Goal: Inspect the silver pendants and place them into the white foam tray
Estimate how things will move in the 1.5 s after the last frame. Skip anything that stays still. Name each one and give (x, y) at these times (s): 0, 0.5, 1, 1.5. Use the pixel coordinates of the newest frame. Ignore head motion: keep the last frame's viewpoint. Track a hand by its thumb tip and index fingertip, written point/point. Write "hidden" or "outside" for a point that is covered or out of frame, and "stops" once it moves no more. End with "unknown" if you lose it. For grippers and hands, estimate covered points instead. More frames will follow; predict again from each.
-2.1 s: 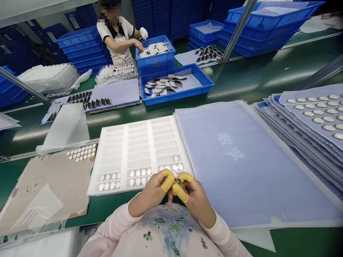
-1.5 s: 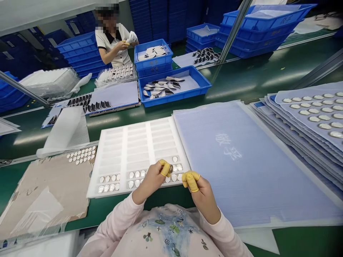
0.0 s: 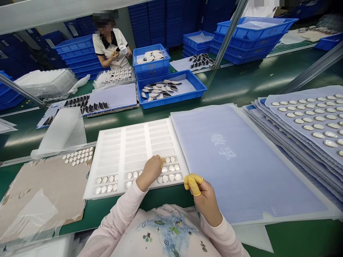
left hand: (157, 164)/(162, 166) (159, 170)/(160, 175) (163, 171)/(166, 175) (192, 199)/(196, 193)
right hand: (188, 177)/(188, 190) (188, 178)/(187, 191) (219, 186)/(214, 189) (255, 227)/(258, 224)

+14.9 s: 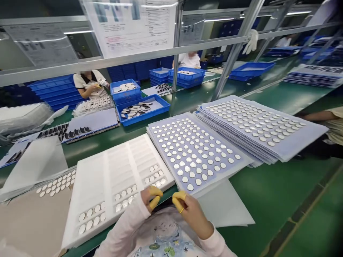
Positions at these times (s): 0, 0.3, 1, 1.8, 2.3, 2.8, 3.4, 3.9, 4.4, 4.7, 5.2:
silver oval pendant: (185, 179) (185, 179) (183, 178) (153, 186) (150, 185) (151, 188) (151, 190) (150, 193) (149, 193) (152, 195) (152, 194)
silver oval pendant: (190, 187) (190, 187) (195, 188) (155, 187) (153, 186) (153, 189) (153, 192) (152, 192) (152, 194) (155, 196) (155, 195)
left hand: (157, 197)/(162, 197) (188, 185)/(186, 181) (177, 185)/(183, 184) (151, 191)/(153, 192) (152, 192)/(151, 191) (152, 195)/(152, 193) (151, 199)/(149, 185) (151, 196)/(152, 190) (151, 199)/(152, 187) (152, 199)/(155, 188) (148, 196)/(148, 189)
right hand: (175, 199)/(172, 199) (192, 190)/(192, 192) (194, 188)/(191, 189) (156, 191)/(156, 192) (154, 190)/(153, 192) (156, 191)/(154, 193) (151, 193)/(151, 193) (153, 194)/(147, 186) (157, 190)/(152, 185) (152, 192)/(154, 201) (154, 200)/(152, 192)

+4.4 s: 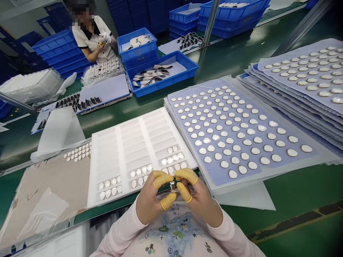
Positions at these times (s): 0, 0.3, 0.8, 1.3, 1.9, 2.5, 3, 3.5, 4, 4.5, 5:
silver oval pendant: (171, 186) (174, 189) (174, 186) (170, 185) (164, 193) (163, 193) (160, 193) (158, 189) (155, 172) (164, 152) (165, 152)
silver oval pendant: (174, 186) (176, 189) (177, 186) (173, 185) (180, 194) (179, 192) (166, 201) (180, 197) (170, 198) (176, 192) (176, 191)
left hand: (172, 191)/(174, 179) (172, 190)/(178, 181) (168, 186)/(168, 177) (171, 191)/(170, 181) (159, 197)/(166, 187) (156, 197)/(164, 186) (155, 193)/(162, 183) (153, 194)/(158, 183) (156, 172)/(155, 167) (161, 152)/(164, 152) (162, 151)/(164, 153)
right hand: (180, 183)/(174, 176) (174, 186)/(175, 192) (175, 192)/(173, 183) (172, 191)/(167, 182) (185, 209)/(175, 190) (184, 203)/(176, 185) (168, 211)/(157, 191) (180, 210)/(175, 188) (169, 208)/(162, 189) (175, 201)/(171, 186) (176, 198)/(172, 184)

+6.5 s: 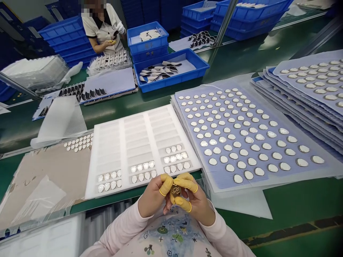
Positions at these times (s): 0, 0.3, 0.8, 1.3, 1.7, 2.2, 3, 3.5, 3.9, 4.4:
silver oval pendant: (176, 191) (175, 185) (173, 178) (163, 152) stops
silver oval pendant: (208, 152) (208, 152) (208, 152) (208, 152) (208, 152) (208, 152) (208, 152) (209, 153) (215, 175) (194, 188)
silver oval pendant: (213, 161) (213, 161) (213, 161) (213, 161) (213, 161) (213, 161) (214, 162) (215, 163) (217, 176) (197, 190)
left hand: (173, 178)/(174, 190) (173, 177)/(170, 186) (170, 169)/(169, 179) (162, 148)/(160, 152) (158, 152)/(159, 155) (158, 152)/(158, 155) (200, 153)/(202, 156) (204, 156)/(207, 157) (211, 176)/(209, 180) (194, 201)/(193, 196)
right hand: (177, 199)/(176, 183) (171, 193)/(176, 188) (180, 176)/(177, 188) (186, 176)/(183, 187) (188, 177)/(183, 187) (192, 178)/(184, 184) (211, 163)/(210, 165) (212, 163)/(210, 166) (216, 179)/(217, 184) (196, 195)/(197, 198)

